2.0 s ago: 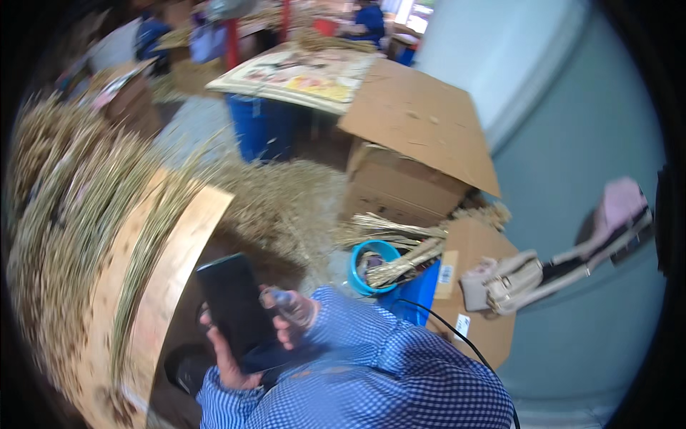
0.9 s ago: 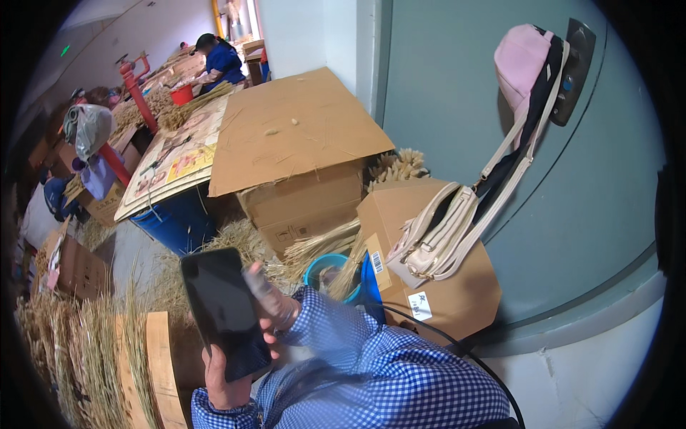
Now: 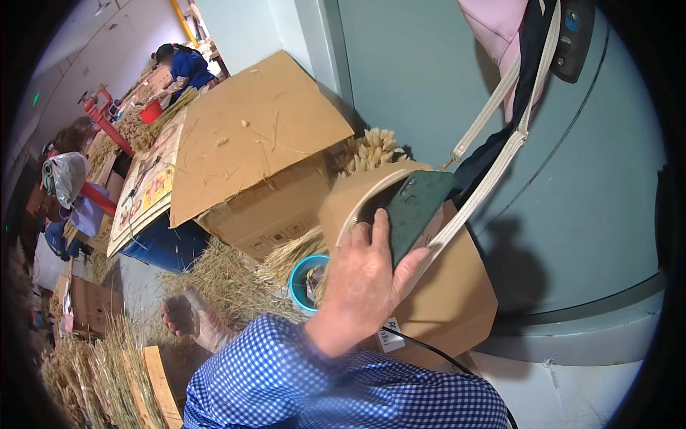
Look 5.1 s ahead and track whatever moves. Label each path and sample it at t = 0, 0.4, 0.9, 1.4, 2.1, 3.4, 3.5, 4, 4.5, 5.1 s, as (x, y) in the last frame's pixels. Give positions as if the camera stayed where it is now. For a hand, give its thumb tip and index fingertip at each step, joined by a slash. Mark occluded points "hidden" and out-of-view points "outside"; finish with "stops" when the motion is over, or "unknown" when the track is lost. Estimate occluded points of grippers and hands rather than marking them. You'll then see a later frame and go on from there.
bunch of dried bunny tail grass: (137, 381) (137, 381) (137, 381) (137, 381) (137, 381) hidden hidden hidden outside outside
left hand: (421, 251)/(376, 218) (398, 221)/(393, 240) (412, 240)/(399, 256) (436, 315)/(437, 280) outside outside outside outside outside outside
right hand: (216, 240)/(187, 253) (212, 236)/(182, 250) (202, 255)/(174, 272) (198, 292)/(179, 312) outside/(177, 426) outside outside outside outside outside

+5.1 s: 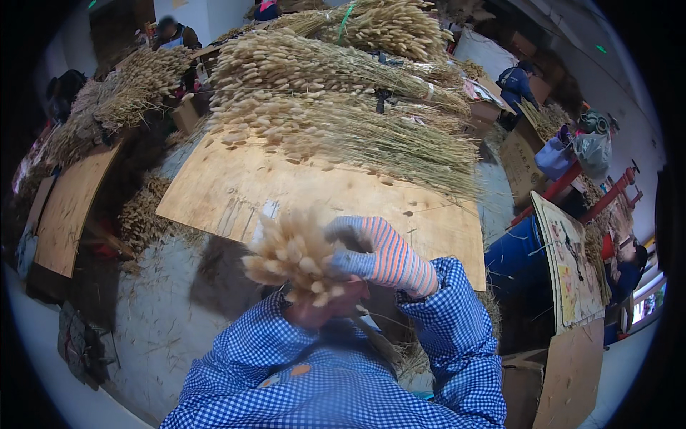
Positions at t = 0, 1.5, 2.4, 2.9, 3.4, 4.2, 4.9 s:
bunch of dried bunny tail grass: (305, 273) (337, 266) (322, 237) (332, 247) (331, 253) (331, 251) (327, 248)
left hand: (337, 270)/(347, 287) (334, 269)/(348, 254) (346, 230)/(354, 253) (358, 253)/(370, 240) (343, 258)/(372, 252) (349, 266)/(360, 280) (344, 265)/(358, 288)
right hand: (325, 264)/(321, 237) (363, 276)/(364, 257) (330, 294)/(333, 278) (360, 300)/(355, 291) (350, 308)/(341, 303) (395, 287)/(403, 265) (372, 246)/(368, 236)

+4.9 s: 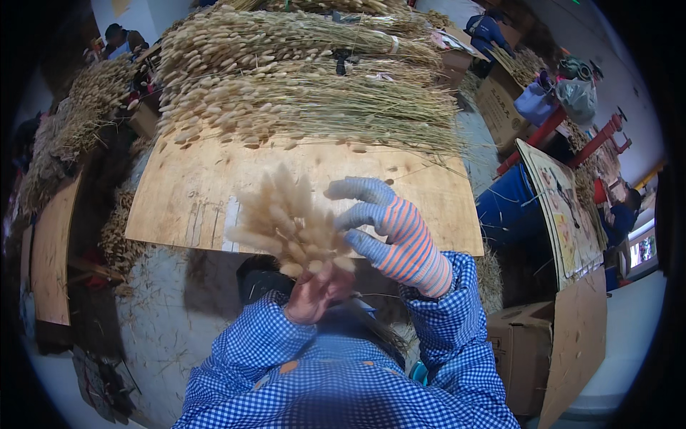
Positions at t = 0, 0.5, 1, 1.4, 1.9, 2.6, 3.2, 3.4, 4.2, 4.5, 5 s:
bunch of dried bunny tail grass: (302, 241) (295, 240) (299, 240) (296, 246) (282, 241) (300, 251) (295, 260) (293, 257) (300, 256) (301, 255) (297, 260)
left hand: (324, 260)/(344, 281) (323, 272)/(341, 259) (327, 269)/(346, 253) (333, 261)/(337, 266) (307, 241)/(316, 278) (336, 257)/(356, 281) (344, 281)/(355, 291) (338, 270)/(349, 289) (316, 256)/(340, 258) (313, 264)/(338, 270) (309, 279)/(329, 269)
right hand: (349, 240)/(342, 228) (338, 255)/(333, 238) (343, 249)/(342, 239) (360, 233)/(356, 208) (329, 308)/(329, 310) (345, 307)/(343, 288) (329, 238)/(318, 228) (327, 243)/(315, 233) (350, 260)/(344, 245) (348, 263)/(343, 249) (337, 290)/(334, 269)

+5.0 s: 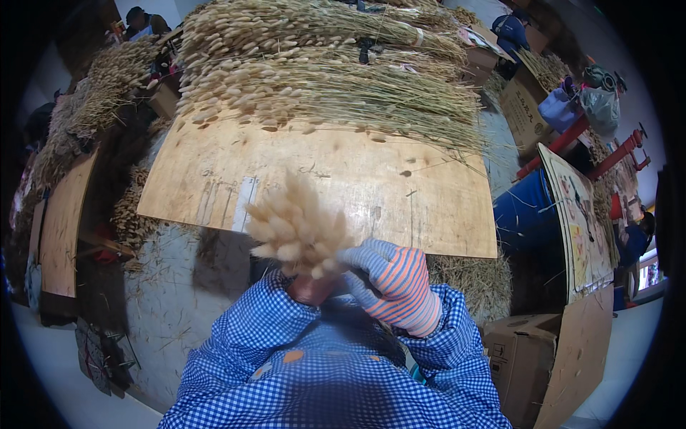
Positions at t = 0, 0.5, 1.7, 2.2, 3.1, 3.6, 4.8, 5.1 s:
bunch of dried bunny tail grass: (305, 245) (305, 244) (346, 267) (365, 295) (373, 307) (296, 239) (300, 232) (301, 231)
left hand: (318, 265)/(338, 257) (290, 246)/(303, 221) (329, 269)/(370, 244) (344, 258)/(412, 248) (328, 292)/(396, 263) (313, 232)/(325, 265) (340, 234)/(363, 244) (332, 232)/(349, 249)
right hand: (342, 278)/(341, 256) (339, 277)/(338, 249) (383, 288)/(384, 266) (399, 310)/(403, 286) (390, 316)/(387, 294) (383, 228)/(375, 191) (357, 287)/(361, 277) (352, 290)/(356, 278)

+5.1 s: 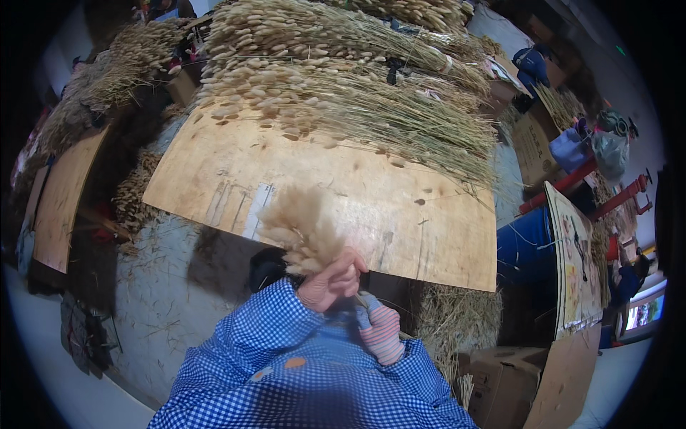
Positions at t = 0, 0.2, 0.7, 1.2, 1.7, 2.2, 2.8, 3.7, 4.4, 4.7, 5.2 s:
bunch of dried bunny tail grass: (313, 247) (318, 245) (314, 245) (318, 247) (338, 257) (358, 266) (374, 305) (375, 318) (374, 311) (369, 307) (257, 243)
left hand: (346, 253)/(360, 271) (350, 258)/(359, 273) (345, 263)/(355, 255) (333, 248)/(338, 237) (336, 258)/(351, 237) (351, 247)/(374, 206) (364, 291)/(400, 256) (363, 302)/(403, 283) (368, 291)/(390, 297) (353, 279)/(369, 294) (260, 214)/(274, 253)
right hand: (354, 309)/(359, 297) (356, 304)/(361, 284) (331, 247)/(335, 226) (336, 246)/(340, 243) (372, 277)/(372, 252) (365, 278)/(367, 259) (437, 314)/(442, 300) (403, 334)/(403, 316) (395, 342)/(399, 322) (387, 321)/(386, 291) (309, 296)/(311, 276)

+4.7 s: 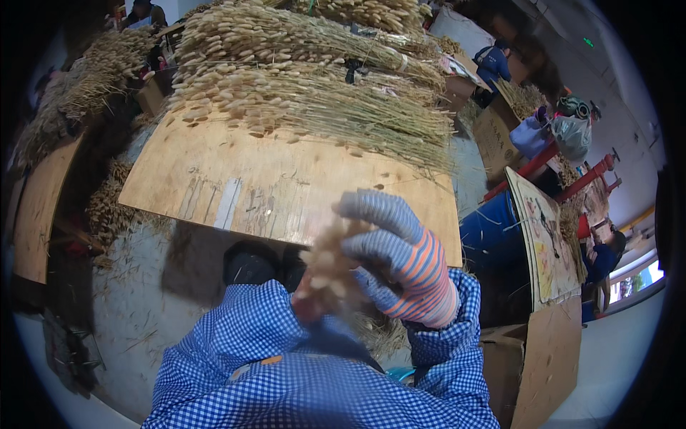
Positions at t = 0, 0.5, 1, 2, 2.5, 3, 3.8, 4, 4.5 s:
bunch of dried bunny tail grass: (336, 270) (229, 226) (233, 238) (221, 225) (217, 258) (214, 257) (201, 242) (203, 241) (192, 240)
few loose dried grass stalks: hidden hidden hidden (342, 131) (347, 137) (337, 157) (285, 135) stops
single dried grass stalk: hidden hidden hidden hidden hidden hidden (281, 163) (276, 168) (262, 194)
left hand: (319, 252)/(336, 268) (232, 195)/(245, 232) (243, 216)/(270, 241) (231, 207)/(251, 240) (215, 229)/(239, 265) (214, 233)/(235, 266) (208, 223)/(229, 250) (210, 223)/(232, 250) (211, 221)/(230, 210)
right hand: (351, 272)/(345, 237) (280, 276)/(280, 259) (276, 287)/(279, 273) (404, 160)/(404, 154) (401, 156)/(403, 152) (401, 169)/(401, 164) (300, 166)/(303, 158) (306, 158)/(303, 153) (309, 195)/(297, 188)

